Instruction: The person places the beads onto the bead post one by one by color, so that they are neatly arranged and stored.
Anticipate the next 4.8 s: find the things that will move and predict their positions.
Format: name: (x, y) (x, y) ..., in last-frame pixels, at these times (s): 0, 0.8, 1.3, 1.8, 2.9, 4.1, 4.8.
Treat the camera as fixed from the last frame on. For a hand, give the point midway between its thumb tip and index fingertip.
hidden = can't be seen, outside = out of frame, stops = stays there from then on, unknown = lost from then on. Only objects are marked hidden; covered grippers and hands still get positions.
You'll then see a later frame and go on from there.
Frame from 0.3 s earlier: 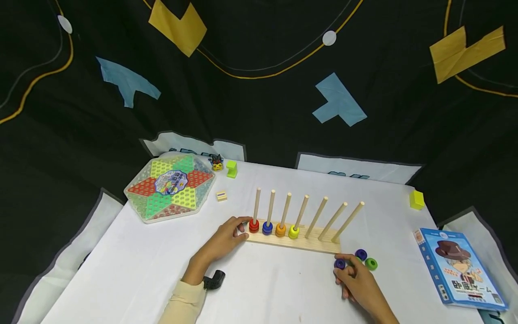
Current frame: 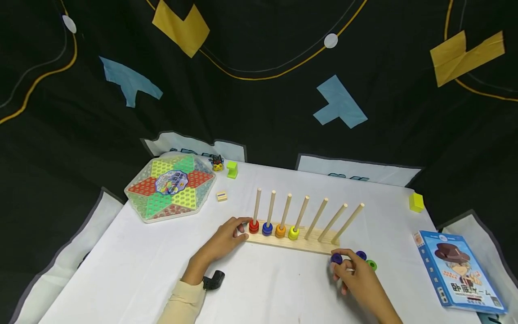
purple wooden bead: (337, 258) (327, 197) (306, 236) stops
purple wooden bead: (361, 256) (361, 256) (361, 256) (361, 256) (360, 254) (360, 241) (367, 199)
right hand: (324, 255) (314, 197) (319, 196) (368, 207) (352, 247) (350, 238) (356, 199)

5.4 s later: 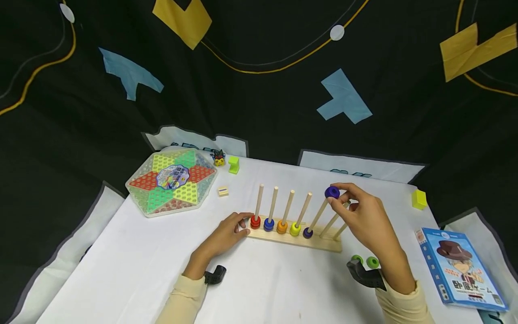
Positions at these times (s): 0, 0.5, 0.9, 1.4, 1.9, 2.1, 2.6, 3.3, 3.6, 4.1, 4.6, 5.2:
purple wooden bead: (332, 193) (310, 229) stops
green wooden bead: (373, 262) (373, 262) (373, 262) (373, 263) (380, 243) (382, 223) (357, 199) (321, 235) stops
green wooden bead: (357, 260) (357, 260) (357, 260) (357, 260) (357, 260) (357, 260) (357, 260) (357, 260) (357, 260) (357, 260) (357, 263) (370, 218)
right hand: (323, 194) (335, 193) (369, 216) (360, 260) (367, 238) (370, 220) (346, 198) (346, 202) (366, 215) (349, 255) (344, 258) (356, 218)

